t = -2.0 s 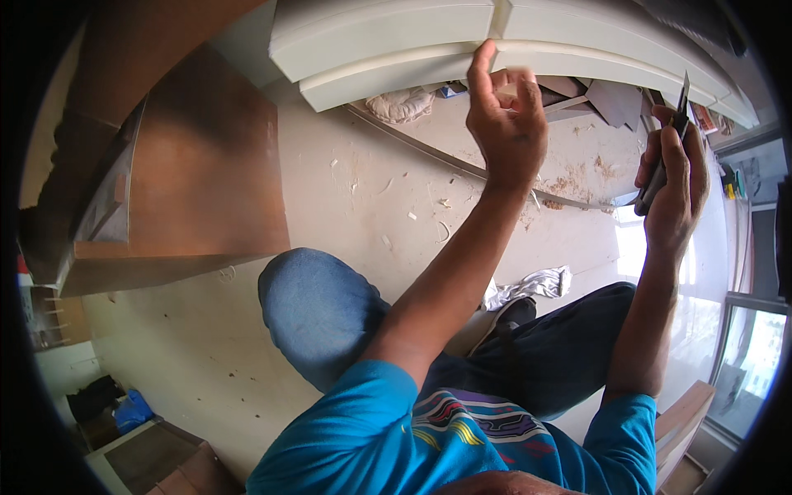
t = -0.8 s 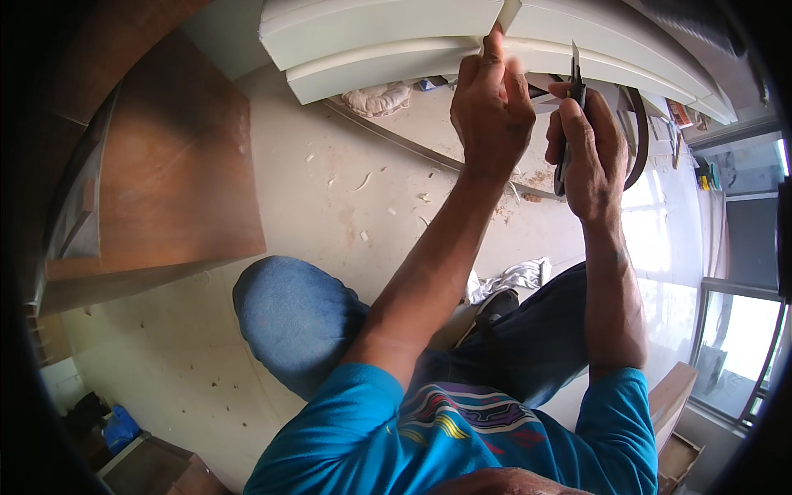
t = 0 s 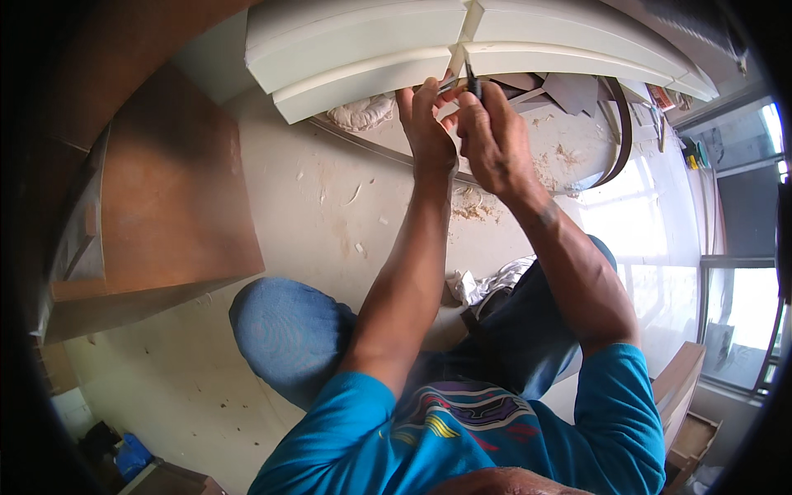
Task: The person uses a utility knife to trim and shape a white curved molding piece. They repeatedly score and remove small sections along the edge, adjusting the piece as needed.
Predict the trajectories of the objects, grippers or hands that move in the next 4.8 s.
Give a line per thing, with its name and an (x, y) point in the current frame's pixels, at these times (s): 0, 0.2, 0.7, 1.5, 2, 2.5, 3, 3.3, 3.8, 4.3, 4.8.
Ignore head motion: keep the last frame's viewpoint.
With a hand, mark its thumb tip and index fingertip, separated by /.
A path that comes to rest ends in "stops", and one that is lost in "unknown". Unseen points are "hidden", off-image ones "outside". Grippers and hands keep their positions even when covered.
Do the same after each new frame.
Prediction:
black and grey utility knife: (474, 99) (472, 85) (473, 77) (469, 66) (471, 69) (469, 67) (486, 105) (591, 123) (622, 148) (634, 156) (626, 152)
left hand: (429, 77)/(434, 71) (462, 74)/(456, 60) (477, 76)/(468, 66) (475, 68)/(465, 61) (473, 69)/(467, 69) (475, 70)/(465, 63) (442, 67)/(457, 72) (472, 76)/(458, 82) (486, 57)/(444, 41) (470, 48)/(454, 46) (494, 56)/(456, 35)
right hand: (465, 98)/(467, 108) (451, 94)/(460, 91) (460, 86)/(467, 83) (457, 77)/(464, 84) (458, 84)/(468, 89) (456, 81)/(466, 84) (471, 113)/(480, 111) (579, 99)/(574, 112) (617, 128)/(606, 138) (627, 137)/(619, 144) (616, 133)/(615, 137)

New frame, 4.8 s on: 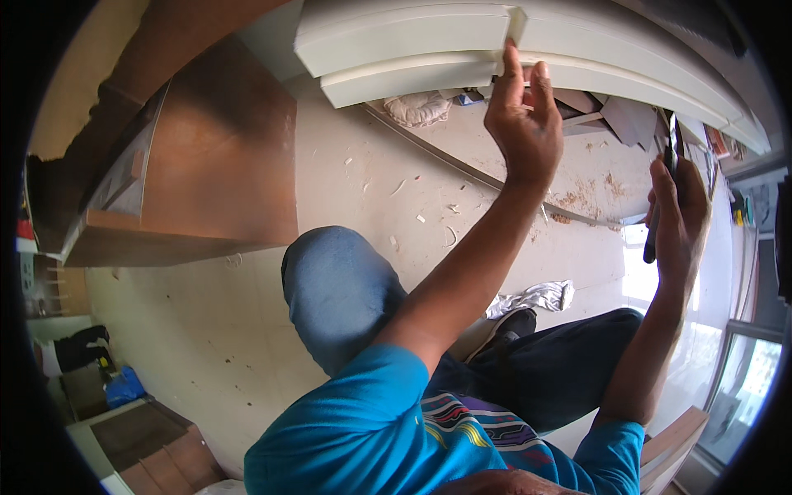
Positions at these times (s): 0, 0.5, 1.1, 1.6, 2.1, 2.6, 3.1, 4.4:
black and grey utility knife: (665, 186) (653, 175) (651, 178) (652, 180) (647, 173) (649, 175) (646, 167) (507, 122)
left hand: (540, 68)/(506, 43) (532, 56)/(514, 51) (529, 43)/(523, 41) (527, 45)/(528, 52) (535, 52)/(517, 40) (529, 51)/(521, 49) (521, 64)/(514, 57) (471, 77)/(480, 91)
right hand: (656, 163)/(656, 169) (644, 152)/(646, 159) (641, 158)/(646, 167) (644, 157)/(647, 169) (638, 155)/(641, 166) (639, 153)/(643, 163) (636, 139)/(638, 148) (496, 94)/(503, 98)

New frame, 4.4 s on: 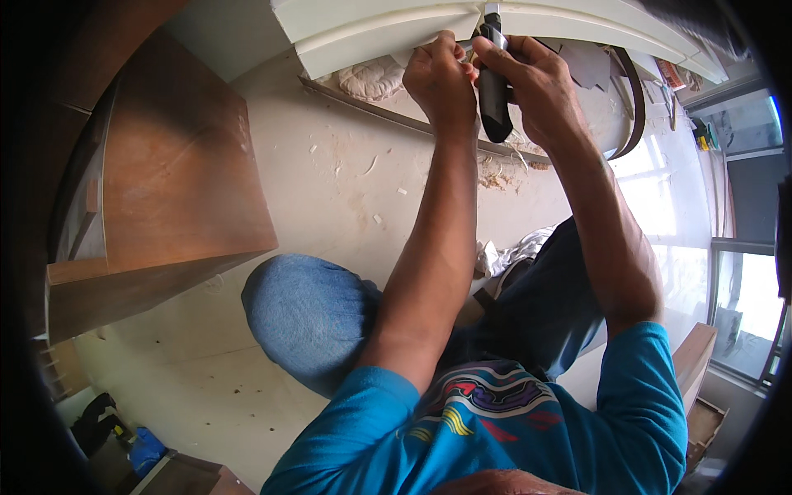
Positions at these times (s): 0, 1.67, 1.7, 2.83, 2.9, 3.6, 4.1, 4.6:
black and grey utility knife: (493, 72) (465, 72) (465, 72) (453, 59) (456, 60) (468, 70) (458, 61) (457, 60)
left hand: (446, 33)/(456, 46) (430, 42)/(443, 46) (430, 42)/(442, 46) (429, 40)/(440, 37) (429, 38)/(440, 39) (420, 39)/(444, 44) (424, 37)/(440, 36) (424, 34)/(442, 34)
right hand: (483, 44)/(482, 50) (473, 38)/(458, 47) (474, 36)/(459, 45) (472, 16)/(453, 28) (474, 15)/(452, 28) (483, 30)/(466, 35) (473, 17)/(455, 31) (469, 16)/(457, 27)

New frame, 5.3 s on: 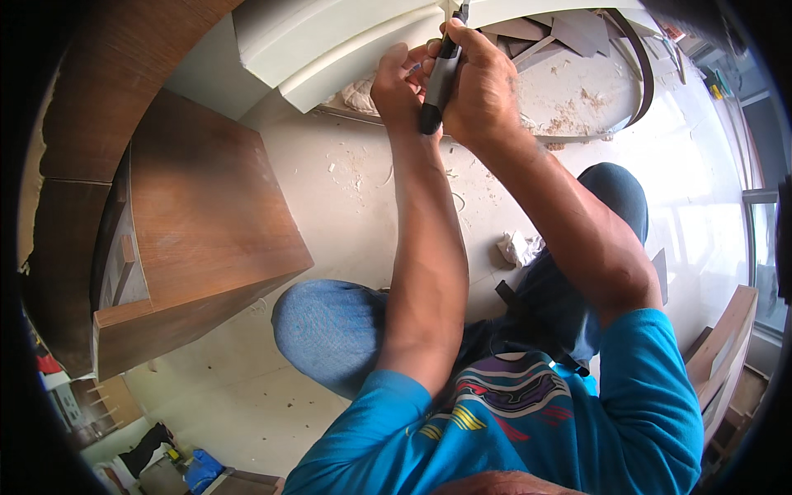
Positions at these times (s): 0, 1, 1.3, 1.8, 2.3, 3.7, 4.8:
right hand: (452, 23)/(438, 33) (436, 16)/(428, 27) (438, 13)/(420, 31) (445, 27)/(435, 36) (433, 18)/(425, 31) (435, 19)/(424, 29) (428, 34)/(425, 36)

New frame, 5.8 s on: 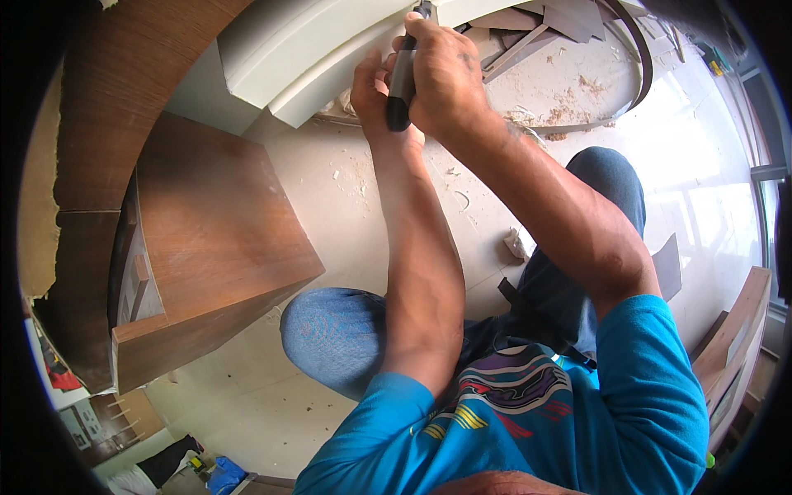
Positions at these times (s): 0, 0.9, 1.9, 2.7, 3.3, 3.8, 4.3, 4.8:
left hand: (366, 49)/(399, 43) (365, 50)/(394, 40) (362, 52)/(395, 38) (353, 52)/(396, 37) stops
right hand: (408, 18)/(400, 40) (400, 24)/(390, 34) (398, 26)/(391, 37) (392, 31)/(391, 37) (398, 36)/(394, 47) (403, 18)/(389, 39) (407, 20)/(386, 42) (394, 26)/(385, 45)

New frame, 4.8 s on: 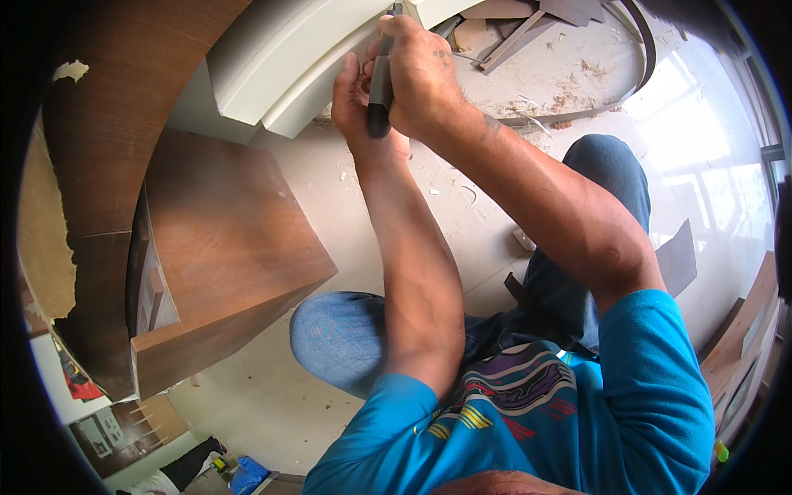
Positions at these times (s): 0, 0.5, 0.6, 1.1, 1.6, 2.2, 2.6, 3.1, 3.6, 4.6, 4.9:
black and grey utility knife: (384, 71) (387, 65) (387, 65) (496, 26) (615, 31) (622, 26) (597, 26) (601, 27) (530, 24) (495, 26) (491, 29)
left hand: (340, 58)/(382, 41) (346, 56)/(383, 36) (345, 56)/(383, 36) (417, 29)/(435, 37) outside (497, 18)/(489, 25) outside (457, 5)/(453, 7) (463, 12)/(460, 4) outside/(436, 9) outside/(440, 9)
right hand: (379, 27)/(373, 46) (391, 17)/(378, 41) (392, 14)/(377, 40) outside outside outside outside outside outside outside/(473, 22) outside/(468, 21)

